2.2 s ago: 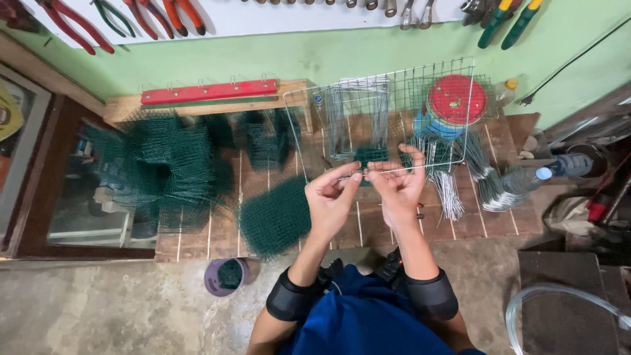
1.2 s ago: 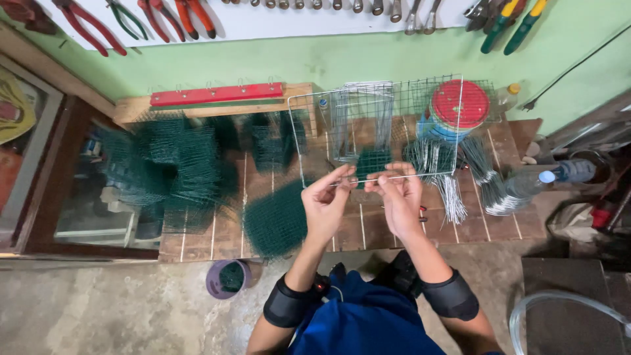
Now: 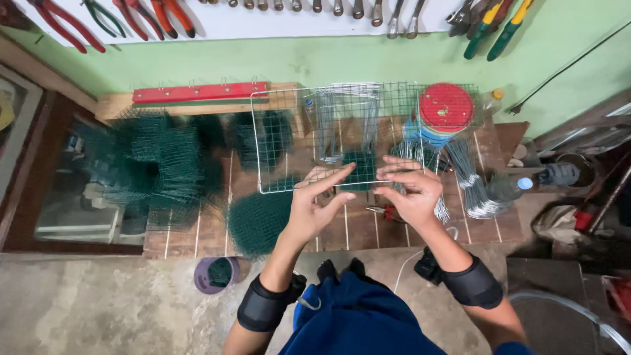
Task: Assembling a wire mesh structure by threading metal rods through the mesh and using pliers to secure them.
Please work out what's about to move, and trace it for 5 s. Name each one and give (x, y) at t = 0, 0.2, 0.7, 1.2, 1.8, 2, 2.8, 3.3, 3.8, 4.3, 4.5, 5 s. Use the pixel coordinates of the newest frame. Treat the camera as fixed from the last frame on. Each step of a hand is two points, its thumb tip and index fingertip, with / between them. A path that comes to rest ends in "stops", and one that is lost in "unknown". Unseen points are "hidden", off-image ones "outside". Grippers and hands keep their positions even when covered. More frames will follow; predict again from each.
wire mesh panel with metal frame: (337, 138) (338, 142) (348, 143) (358, 144) (356, 140) (357, 140) (360, 147) (358, 146) (354, 145) (341, 150) stops
left hand: (353, 198)/(351, 168) (357, 200)/(353, 175) (365, 187)/(365, 173) (373, 187)/(370, 177) (375, 187)/(369, 173) (379, 189)/(373, 177) (380, 190)/(378, 181) (369, 190)/(373, 174) (360, 190)/(366, 180) (389, 206)/(389, 189) (387, 198)/(387, 186) (385, 195)/(381, 174)
right hand: (375, 189)/(384, 176) (379, 193)/(393, 181) (389, 183)/(405, 188) (390, 187)/(407, 187) (388, 190)/(442, 155) (388, 186)/(430, 153) (388, 181)/(407, 166) (407, 198)/(438, 165) (413, 199)/(417, 191) (405, 200)/(411, 196) (403, 197)/(412, 198) (400, 186)/(430, 180)

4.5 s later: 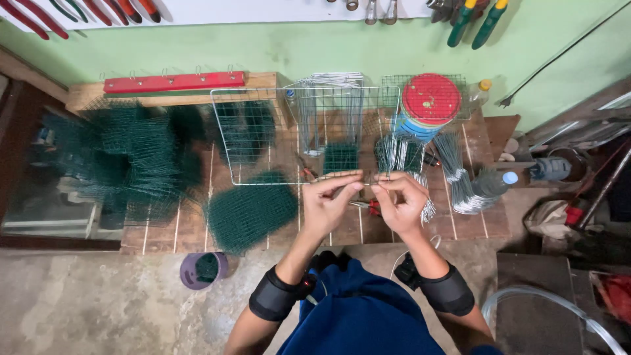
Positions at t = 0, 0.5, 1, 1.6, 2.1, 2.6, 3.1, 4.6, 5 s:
wire mesh panel with metal frame: (309, 136) (306, 131) (301, 132) (302, 129) (310, 118) (314, 116) (308, 153) (422, 124) (441, 77)
left hand: (358, 186)/(359, 174) (356, 183)/(353, 162) (354, 174)/(356, 163) (350, 170)/(353, 158) (353, 168)/(351, 155) (347, 180)/(339, 147) (267, 181)/(249, 153) (361, 162)/(346, 122) (380, 104)/(382, 86)
right hand: (375, 185)/(384, 187) (373, 175)/(402, 168) (374, 173)/(394, 158) (372, 168)/(372, 160) (367, 168)/(375, 168) (370, 165)/(369, 154) (395, 153)/(390, 155) (463, 154)/(472, 129) (436, 124)/(461, 86)

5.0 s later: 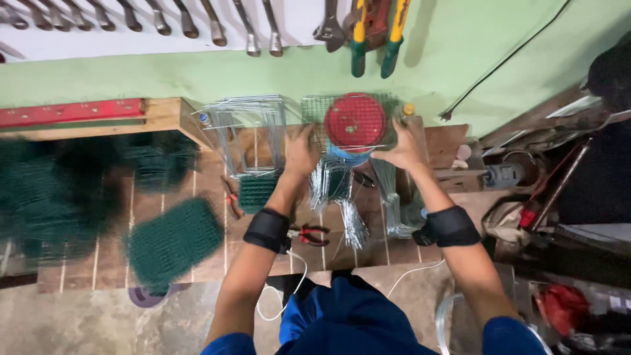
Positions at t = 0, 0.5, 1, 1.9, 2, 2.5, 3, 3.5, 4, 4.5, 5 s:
wire mesh panel with metal frame: (352, 128) (357, 116) (358, 120) (259, 140) stops
left hand: (314, 143)/(314, 123) (331, 149)/(320, 119) (334, 154)/(309, 121) (333, 182)/(316, 140) (321, 212)/(308, 168) (230, 243)/(220, 214) (226, 249)/(222, 223) (239, 223)/(239, 213) (216, 207)/(221, 184) (205, 202)/(205, 178) (206, 201)/(207, 176)
right hand: (374, 156)/(394, 116) (375, 146)/(388, 114) (382, 145)/(390, 120) (388, 166)/(395, 130) (387, 184)/(390, 152) (350, 224)/(351, 198) (305, 230)/(309, 204) (336, 210)/(346, 195) (329, 212)/(341, 192) (289, 206)/(300, 185) (343, 203)/(354, 186)

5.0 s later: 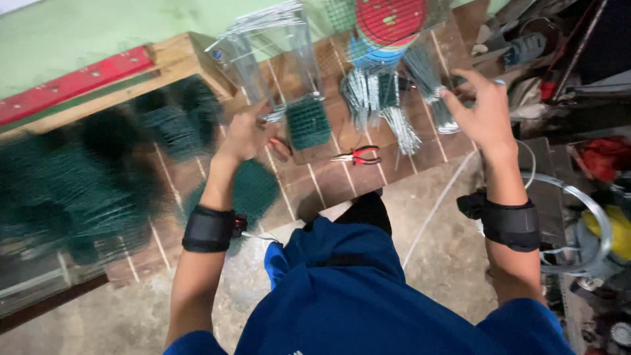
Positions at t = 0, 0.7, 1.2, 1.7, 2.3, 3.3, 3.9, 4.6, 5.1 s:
rectangular silver wire frame: hidden hidden hidden (289, 52) (287, 54) (285, 53) (287, 43) (291, 43) (274, 55)
left hand: (275, 126)/(268, 98) (289, 114)/(274, 84) (267, 110)/(250, 75) (270, 79)/(268, 77) (267, 87)/(265, 82) (257, 79)/(255, 70) (256, 31)/(259, 36) (261, 0)/(258, 11) (214, 43)/(224, 52)
right hand: (445, 95)/(456, 71) (370, 97)/(370, 72) (346, 64)/(355, 43) (319, 65)/(312, 41) (322, 63)/(319, 60) (324, 69)/(323, 62) (320, 69)/(320, 63) (319, 77)/(318, 73) (314, 81)/(309, 46)

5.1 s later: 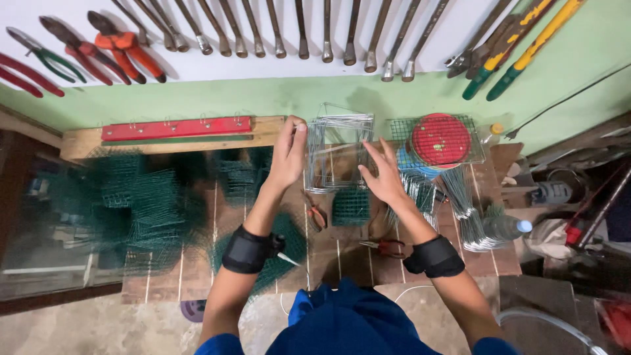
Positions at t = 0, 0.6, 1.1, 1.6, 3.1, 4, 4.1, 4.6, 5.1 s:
rectangular silver wire frame: (338, 143) (322, 165) (313, 227) (309, 224) (306, 230) (312, 233) stops
left hand: (302, 127)/(305, 134) (252, 158)/(256, 154) (240, 211)/(244, 206) (240, 267)/(222, 268) (235, 277)/(223, 278) (243, 276)/(234, 275) (243, 276)/(234, 276) (232, 270)/(221, 269) (225, 278)/(219, 276)
right hand: (361, 168)/(365, 142) (394, 181)/(394, 166) (364, 210)/(362, 209) (347, 217)/(343, 216) (347, 219)/(342, 218) (350, 221)/(346, 221) stops

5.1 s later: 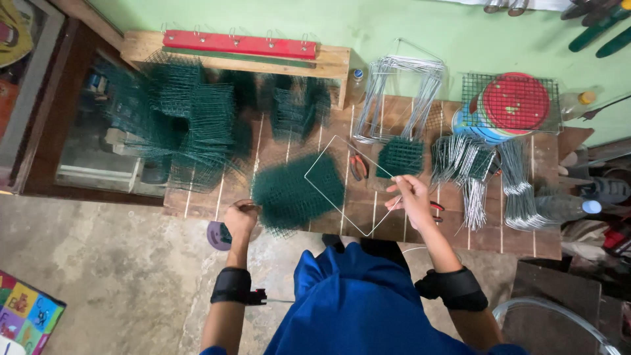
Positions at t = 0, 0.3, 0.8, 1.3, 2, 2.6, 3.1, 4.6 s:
rectangular silver wire frame: (356, 185) (354, 184) (357, 173) (355, 177) (356, 179) (352, 181) (345, 186) (376, 139)
green wire mesh sheet: (298, 191) (298, 191) (298, 191) (298, 191) (298, 191) (298, 191) (298, 190) (274, 185)
left hand: (257, 207)/(252, 204) (257, 195)/(251, 190) (261, 196)/(253, 193) (269, 198)/(270, 190) (256, 204)/(249, 204) (255, 200)/(261, 198) (267, 200)/(255, 194) (202, 180)/(226, 158)
right hand: (399, 179)/(394, 179) (399, 179)/(391, 179) (405, 173)/(397, 174) (402, 174)/(394, 176) (400, 173)/(392, 176) (400, 176)/(389, 176) (399, 176)/(388, 181) (429, 168)/(417, 163)

